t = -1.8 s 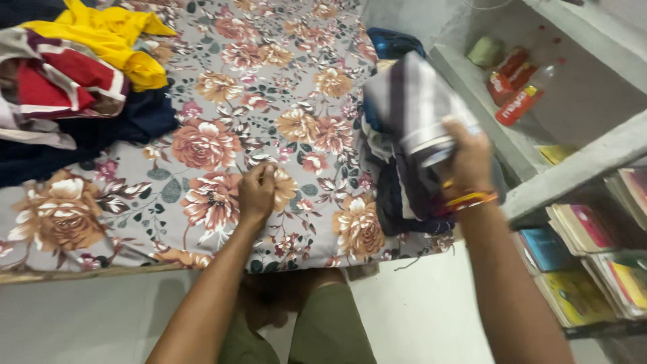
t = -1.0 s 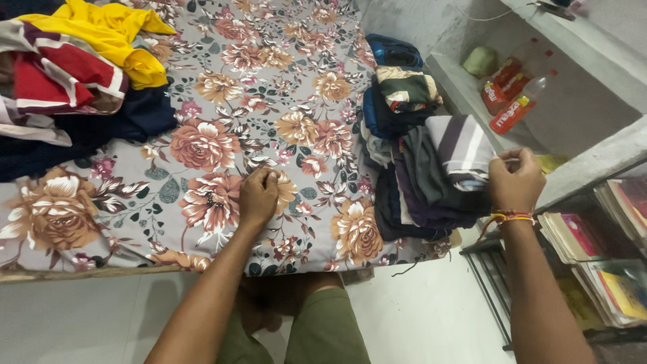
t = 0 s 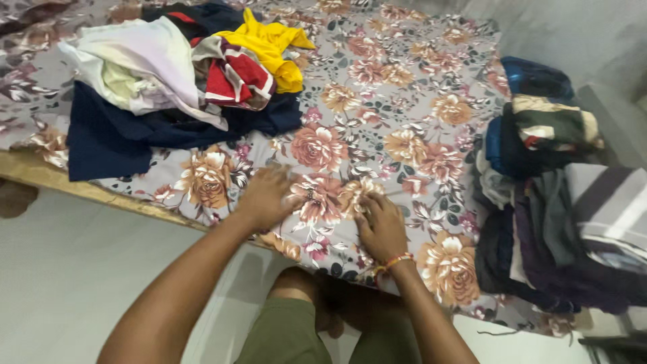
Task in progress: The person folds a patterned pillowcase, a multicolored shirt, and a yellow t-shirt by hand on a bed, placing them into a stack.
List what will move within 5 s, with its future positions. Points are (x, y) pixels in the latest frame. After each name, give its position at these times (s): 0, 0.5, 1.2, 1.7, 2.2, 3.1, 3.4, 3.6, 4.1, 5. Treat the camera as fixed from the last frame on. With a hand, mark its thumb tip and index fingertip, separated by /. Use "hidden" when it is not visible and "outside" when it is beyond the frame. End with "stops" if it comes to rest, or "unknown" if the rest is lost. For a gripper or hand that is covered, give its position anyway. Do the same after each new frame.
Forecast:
red, purple and brown patterned pillowcase: (233, 75) (233, 75) (233, 75) (241, 67) (333, 39) (361, 187) (384, 189) (370, 174) (360, 174) (430, 140)
left hand: (303, 199)/(299, 173) (254, 139)/(256, 121) (257, 112)/(252, 87) (205, 41)/(207, 44) outside (362, 226)/(377, 184) (295, 176)/(304, 169) (282, 104)/(291, 95) (297, 134)/(290, 106) (335, 76)/(345, 71)
right hand: (359, 216)/(363, 201) (364, 216)/(368, 204) (366, 216)/(370, 204) (366, 216)/(369, 206) (366, 219)/(383, 188) (400, 210)/(407, 203) (434, 214)/(429, 202) (422, 215)/(416, 206) (440, 214)/(424, 207) (543, 154)/(537, 146)

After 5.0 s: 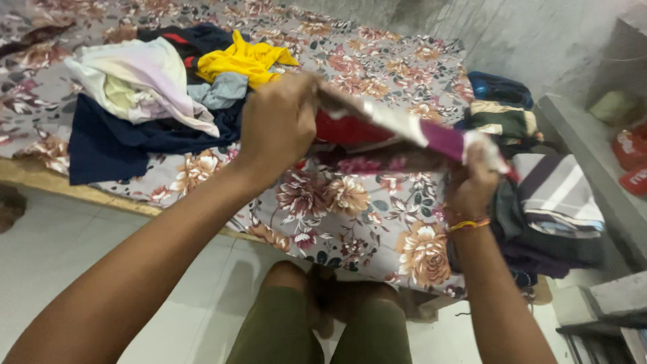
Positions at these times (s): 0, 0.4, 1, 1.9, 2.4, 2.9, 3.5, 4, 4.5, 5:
red, purple and brown patterned pillowcase: (389, 136) (433, 139) (378, 195) (343, 198) (342, 199) (340, 197) (340, 204) (340, 189) (335, 174) (334, 175)
left hand: (310, 87)/(318, 82) outside (284, 32)/(301, 24) (276, 195)/(270, 178) (275, 242)/(266, 218) (287, 257)/(288, 256) (266, 244)/(263, 231) (250, 209)/(259, 204) (274, 169)/(265, 163) (273, 223)/(279, 205)
right hand: (480, 146)/(476, 140) (616, 130)/(583, 125) (502, 72)/(509, 70) (391, 228)/(396, 211) (408, 246)/(420, 234) (403, 272)/(414, 262) (444, 280)/(460, 271) (454, 236)/(456, 230) (402, 193)/(412, 181) (390, 237)/(390, 214)

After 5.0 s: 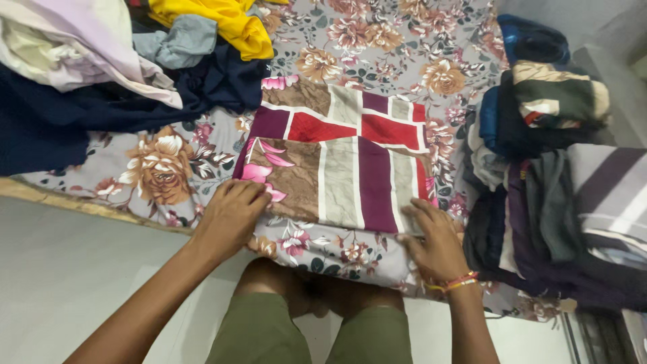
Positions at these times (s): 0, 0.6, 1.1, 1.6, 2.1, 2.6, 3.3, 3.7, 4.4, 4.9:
red, purple and brown patterned pillowcase: (339, 160) (346, 177) (357, 183) (342, 173) (342, 175) (348, 181) (345, 156) stops
left hand: (259, 219)/(267, 195) (222, 236)/(236, 215) (242, 150)/(228, 129) (268, 146)/(254, 132) (254, 210)/(265, 190) (238, 178)/(238, 159) (274, 112)/(260, 101) (275, 120)/(275, 102) (393, 142)/(381, 123) (389, 178)/(391, 164)
right hand: (402, 239)/(405, 212) (462, 248)/(468, 244) (496, 189)/(512, 187) (424, 182)/(438, 171) (423, 234)/(421, 212) (472, 213)/(474, 210) (430, 143)/(437, 139) (424, 172)/(437, 154) (426, 180)/(443, 186) (431, 177)/(444, 182)

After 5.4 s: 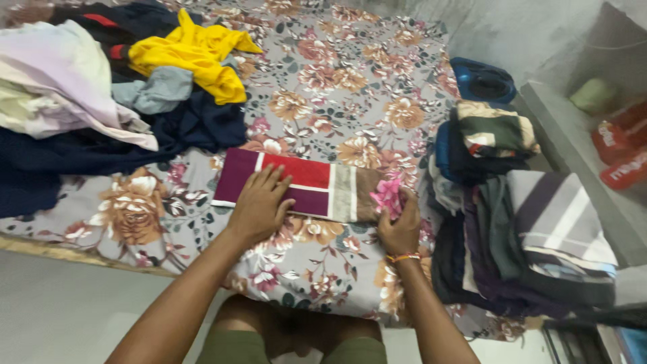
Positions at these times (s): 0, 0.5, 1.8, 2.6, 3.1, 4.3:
red, purple and brown patterned pillowcase: (308, 188) (305, 185) (283, 179) (287, 179) (304, 170) (305, 175)
left hand: (295, 201)/(287, 177) (291, 196)/(286, 177) (239, 178)/(218, 162) (250, 164)/(244, 161) (336, 174)/(320, 146) (303, 202)/(285, 169)
right hand: (385, 207)/(402, 188) (377, 180)/(398, 161) (301, 200)/(298, 196) (282, 218)/(282, 195) (323, 185)/(325, 189) (320, 192)/(319, 177)

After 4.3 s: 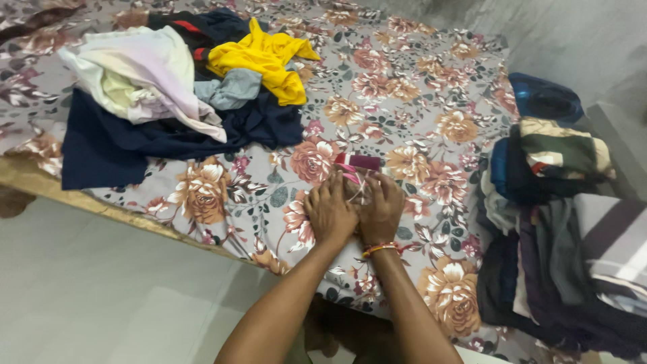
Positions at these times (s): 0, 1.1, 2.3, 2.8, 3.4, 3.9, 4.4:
red, purple and brown patterned pillowcase: (356, 177) (351, 178) (471, 184) (635, 117) (573, 144) (568, 141) (554, 150)
left hand: (350, 203)/(337, 170) (341, 195)/(338, 178) (367, 211)/(369, 196) (370, 232)/(369, 225) stops
right hand: (369, 194)/(370, 180) (345, 177)/(359, 159) (477, 184)/(488, 169) outside (580, 156)/(612, 136) (555, 131)/(579, 112) (517, 158)/(532, 137)

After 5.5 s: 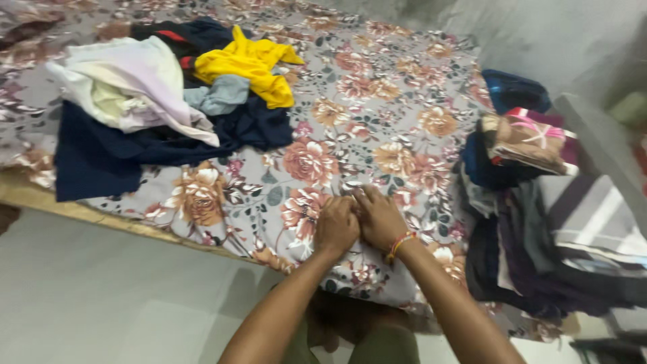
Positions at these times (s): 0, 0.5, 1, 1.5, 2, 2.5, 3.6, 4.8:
pastel multicolored shirt: (126, 86) (126, 86) (126, 86) (139, 83) (307, 191) (329, 204) (348, 214) (439, 168)
left hand: (351, 214)/(351, 210) (324, 200)/(322, 194) (214, 165)/(207, 128) (234, 140)/(239, 137) (457, 284)/(470, 280) (296, 204)/(292, 182) (244, 205)/(239, 187) (355, 87)/(390, 44)
right hand: (356, 220)/(354, 195) (361, 217)/(359, 201) (363, 216)/(360, 198) (363, 215)/(361, 198) (365, 212)/(364, 195) (389, 204)/(389, 192) (392, 203)/(392, 194) (571, 149)/(595, 160)

